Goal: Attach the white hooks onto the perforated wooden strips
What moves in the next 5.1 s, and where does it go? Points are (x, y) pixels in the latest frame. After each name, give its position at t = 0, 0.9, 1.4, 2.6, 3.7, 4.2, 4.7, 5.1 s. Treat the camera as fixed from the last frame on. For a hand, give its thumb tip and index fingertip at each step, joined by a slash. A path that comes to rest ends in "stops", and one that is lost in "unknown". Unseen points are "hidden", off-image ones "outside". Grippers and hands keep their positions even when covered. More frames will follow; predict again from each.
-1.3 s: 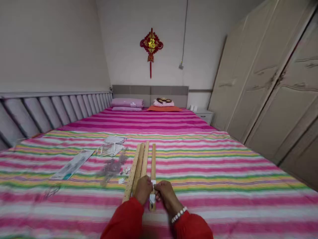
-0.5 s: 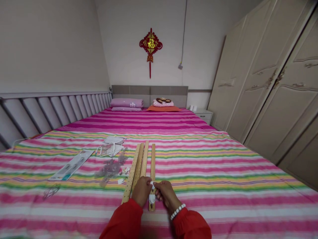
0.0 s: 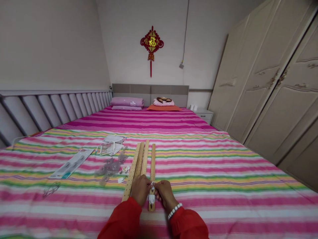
wooden strip with hooks: (153, 176) (157, 178) (160, 179) stops
white adhesive hook: (153, 187) (158, 189) (161, 189) stops
white adhesive hook: (121, 180) (121, 180) (121, 181) (136, 185) (161, 175) stops
left hand: (151, 184)/(151, 187) (155, 187)/(157, 192) (123, 180)/(125, 177) (136, 187)/(139, 183) (163, 174)/(159, 171) (161, 174)/(159, 173) (160, 175)/(158, 174) (161, 175)/(159, 177)
right hand: (152, 182)/(156, 188) (158, 183)/(162, 192) (164, 185)/(166, 192) (165, 184)/(164, 187) (163, 174)/(164, 177) (161, 174)/(164, 176) unknown

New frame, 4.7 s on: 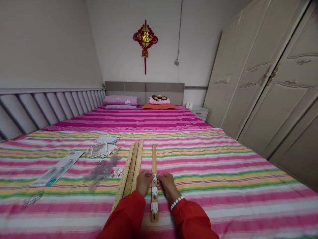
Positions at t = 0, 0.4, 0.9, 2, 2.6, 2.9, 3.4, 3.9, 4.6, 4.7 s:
white adhesive hook: hidden hidden hidden (114, 173) (116, 172) (115, 173) (133, 169) (155, 175) (157, 165) (157, 165)
left hand: (155, 176)/(153, 175) (155, 176)/(154, 178) (151, 173)/(151, 173) (114, 173)/(113, 176) (118, 173)/(116, 177) (114, 174)/(112, 178) (131, 172)/(132, 172) (153, 174)/(155, 174) (156, 165)/(154, 168) (155, 162)/(154, 166)

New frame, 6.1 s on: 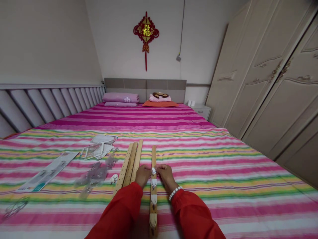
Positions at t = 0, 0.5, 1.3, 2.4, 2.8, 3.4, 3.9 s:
wooden strip with hooks: (154, 189) (154, 189) (154, 195) (153, 200) stops
white adhesive hook: (154, 172) (154, 172) (154, 176) (154, 181) stops
white adhesive hook: hidden hidden (113, 179) (111, 177) (109, 176) (142, 175) (157, 169)
left hand: (154, 171)/(152, 170) (156, 173)/(155, 169) (154, 178)/(152, 183) (112, 179)/(115, 177) (109, 175)/(109, 170) (137, 173)/(135, 165) (157, 172)/(155, 166)
right hand: (154, 167)/(155, 168) (154, 168)/(158, 169) (154, 173)/(157, 178) (157, 178)/(158, 183) (157, 178)/(158, 183) (158, 172)/(157, 176) (157, 169)/(157, 171)

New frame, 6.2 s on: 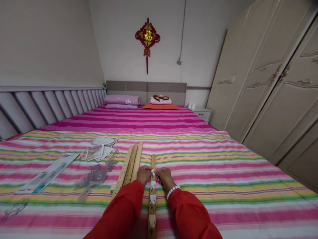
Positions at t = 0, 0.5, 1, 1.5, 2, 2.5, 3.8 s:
white adhesive hook: (154, 173) (152, 182) stops
white adhesive hook: hidden hidden hidden (111, 188) (124, 177) (148, 181) (156, 161)
left hand: (154, 173)/(153, 169) (145, 171)/(143, 169) unknown
right hand: (153, 171)/(158, 173) (158, 170)/(159, 176) (159, 180)/(161, 185) (159, 182)/(161, 185) (159, 179)/(162, 184) (148, 179)/(149, 179) (157, 161)/(158, 161)

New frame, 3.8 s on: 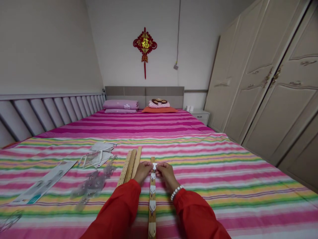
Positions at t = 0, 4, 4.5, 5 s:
wooden strip with hooks: (153, 202) (154, 215) stops
white adhesive hook: (155, 166) (153, 182) stops
left hand: (156, 165)/(153, 167) (107, 174)/(108, 174) (112, 164)/(111, 163) unknown
right hand: (156, 166)/(157, 166) (155, 181)/(155, 186) stops

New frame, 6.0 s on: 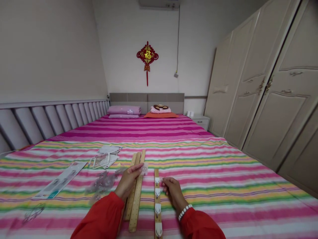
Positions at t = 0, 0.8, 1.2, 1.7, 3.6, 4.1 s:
clear adhesive hook: (144, 169) (157, 166) (157, 171) (157, 172) stops
left hand: (143, 169)/(143, 163) (156, 167)/(153, 161) (155, 171)/(154, 167) (156, 174)/(154, 169) (154, 209)/(151, 201) (152, 210)/(151, 201)
right hand: (163, 177)/(163, 182) (158, 166)/(160, 167) (158, 170)/(160, 171) (159, 173)/(160, 172) outside unknown

